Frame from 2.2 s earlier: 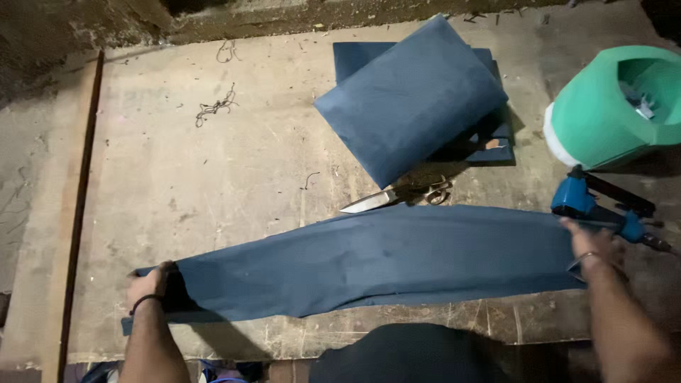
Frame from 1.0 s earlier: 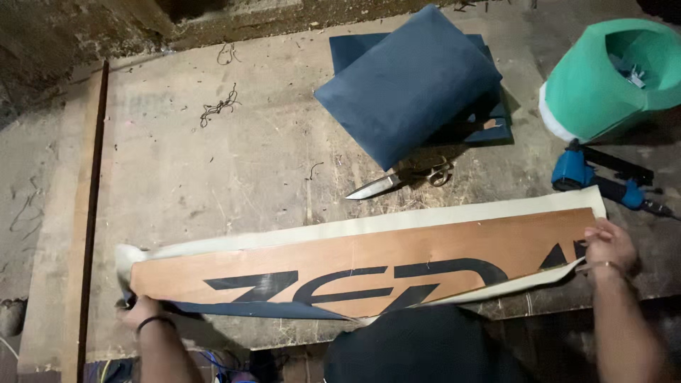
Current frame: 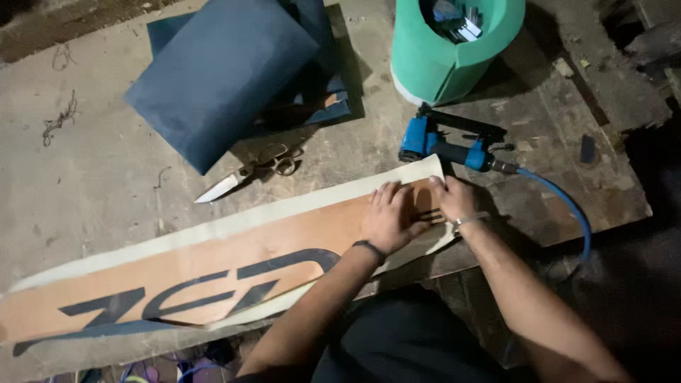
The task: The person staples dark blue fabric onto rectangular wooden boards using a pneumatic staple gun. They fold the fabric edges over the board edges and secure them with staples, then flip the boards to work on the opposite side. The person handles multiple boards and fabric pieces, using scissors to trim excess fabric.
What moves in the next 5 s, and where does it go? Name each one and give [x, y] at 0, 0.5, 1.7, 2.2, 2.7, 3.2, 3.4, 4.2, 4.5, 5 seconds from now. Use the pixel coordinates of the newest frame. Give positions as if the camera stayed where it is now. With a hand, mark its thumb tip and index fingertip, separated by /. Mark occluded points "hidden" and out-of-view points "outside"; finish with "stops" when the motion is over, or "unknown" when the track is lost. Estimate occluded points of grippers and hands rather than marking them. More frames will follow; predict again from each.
long wooden board with black lettering: [229, 266] [228, 259] [208, 264] stops
long dark blue fabric strip with cream backing: [223, 228] [225, 215] [214, 216] [210, 215] [206, 221] stops
blue pneumatic staple gun: [447, 144] [447, 144] [447, 144] [440, 136] [455, 180] [464, 177] [484, 187] [471, 209] [462, 216] [453, 212]
left hand: [424, 224]/[407, 183] [407, 186]/[396, 185] [426, 178]/[413, 179] [420, 181]/[410, 184] [418, 175]/[413, 175] [411, 175]/[404, 163] [423, 233]/[432, 199] [426, 229]/[430, 225] [425, 238]/[429, 227] [411, 211]/[405, 211]
right hand: [430, 176]/[442, 187] [434, 186]/[446, 197] [425, 226]/[430, 227] [435, 163]/[451, 140] [446, 177]/[448, 186] [456, 174]/[456, 183] [478, 183]/[472, 192] [463, 206]/[462, 214] [448, 215]/[454, 224] [440, 213]/[446, 221]

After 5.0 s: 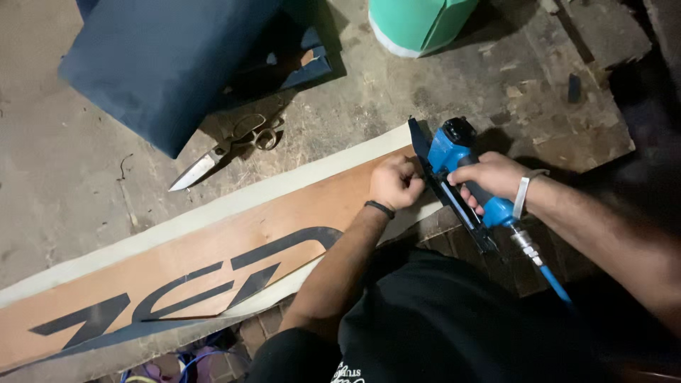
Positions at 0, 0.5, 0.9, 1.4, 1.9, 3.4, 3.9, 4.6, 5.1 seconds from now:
long dark blue fabric strip with cream backing: [197, 218] [187, 233] [187, 233] [187, 233] [187, 233] [118, 266] [117, 263] [141, 236] [159, 233]
blue pneumatic staple gun: [468, 179] [483, 180] [491, 210] [370, 244] [283, 267] [134, 205] [134, 205] [134, 205] [130, 200]
left hand: [416, 179]/[409, 180] [411, 176]/[407, 179] [299, 241]/[291, 214] [267, 240]/[266, 233] [99, 358]/[81, 350] [6, 341]/[12, 336] outside [28, 298]/[47, 289] [31, 301]/[43, 278]
right hand: [450, 178]/[457, 187] [465, 169]/[465, 177] [472, 207]/[478, 217] [340, 269]/[359, 273] [234, 316]/[250, 293] outside outside [1, 309]/[21, 314] [115, 235]/[109, 188]

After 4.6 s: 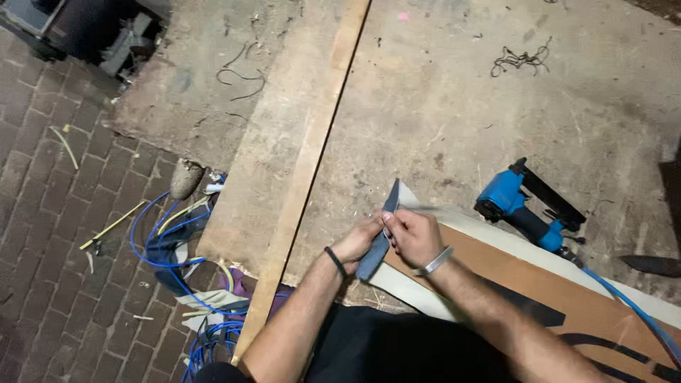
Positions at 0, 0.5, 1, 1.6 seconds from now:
long wooden board with black lettering: [606, 324] [569, 336] [584, 371] [579, 371]
long dark blue fabric strip with cream backing: [601, 285] [564, 274] [605, 293] [601, 288]
blue pneumatic staple gun: [527, 209] [518, 207] [450, 216] [418, 222]
left hand: [386, 218]/[395, 219] [391, 225]/[388, 201] [394, 227]/[394, 202] [400, 243]/[395, 205]
right hand: [385, 219]/[390, 236] [504, 232]/[531, 190] [441, 242]/[451, 232] [413, 245]/[421, 238]

